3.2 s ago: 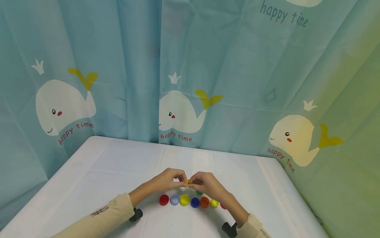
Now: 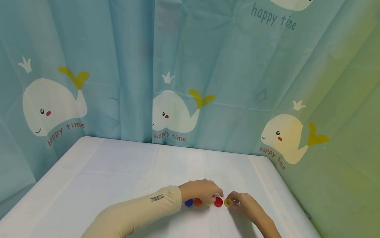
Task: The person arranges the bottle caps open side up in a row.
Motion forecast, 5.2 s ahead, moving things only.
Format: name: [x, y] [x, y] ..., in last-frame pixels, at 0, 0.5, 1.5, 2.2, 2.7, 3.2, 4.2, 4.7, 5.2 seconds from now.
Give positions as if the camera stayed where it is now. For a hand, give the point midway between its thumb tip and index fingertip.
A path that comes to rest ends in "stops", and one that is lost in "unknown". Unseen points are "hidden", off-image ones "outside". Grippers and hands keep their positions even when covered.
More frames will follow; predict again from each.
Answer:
green bottle cap: [194, 189] [194, 189] [194, 187] [193, 180] [196, 178] [198, 178] [215, 186] [220, 190] [230, 194]
left hand: [218, 200] [199, 186] [191, 192] [193, 182] [193, 180] [197, 178] [208, 189] [212, 194] [222, 199]
right hand: [229, 205] [221, 195] [194, 191] [194, 184] [196, 182] [200, 183] [216, 193] [221, 196] [232, 200]

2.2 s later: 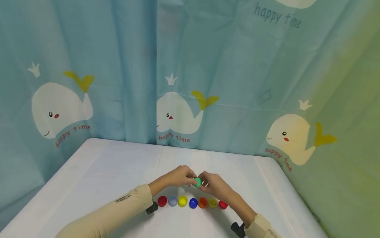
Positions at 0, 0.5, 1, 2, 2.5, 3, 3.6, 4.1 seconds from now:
green bottle cap: [197, 182] [200, 180] [202, 179] [219, 187] [224, 191] [234, 196] [243, 199] [243, 204]
left hand: [197, 184] [197, 181] [201, 180] [212, 191] [216, 196] [226, 200] [236, 205] [235, 208]
right hand: [198, 185] [200, 184] [204, 185] [221, 195] [226, 198] [236, 202] [246, 207] [246, 211]

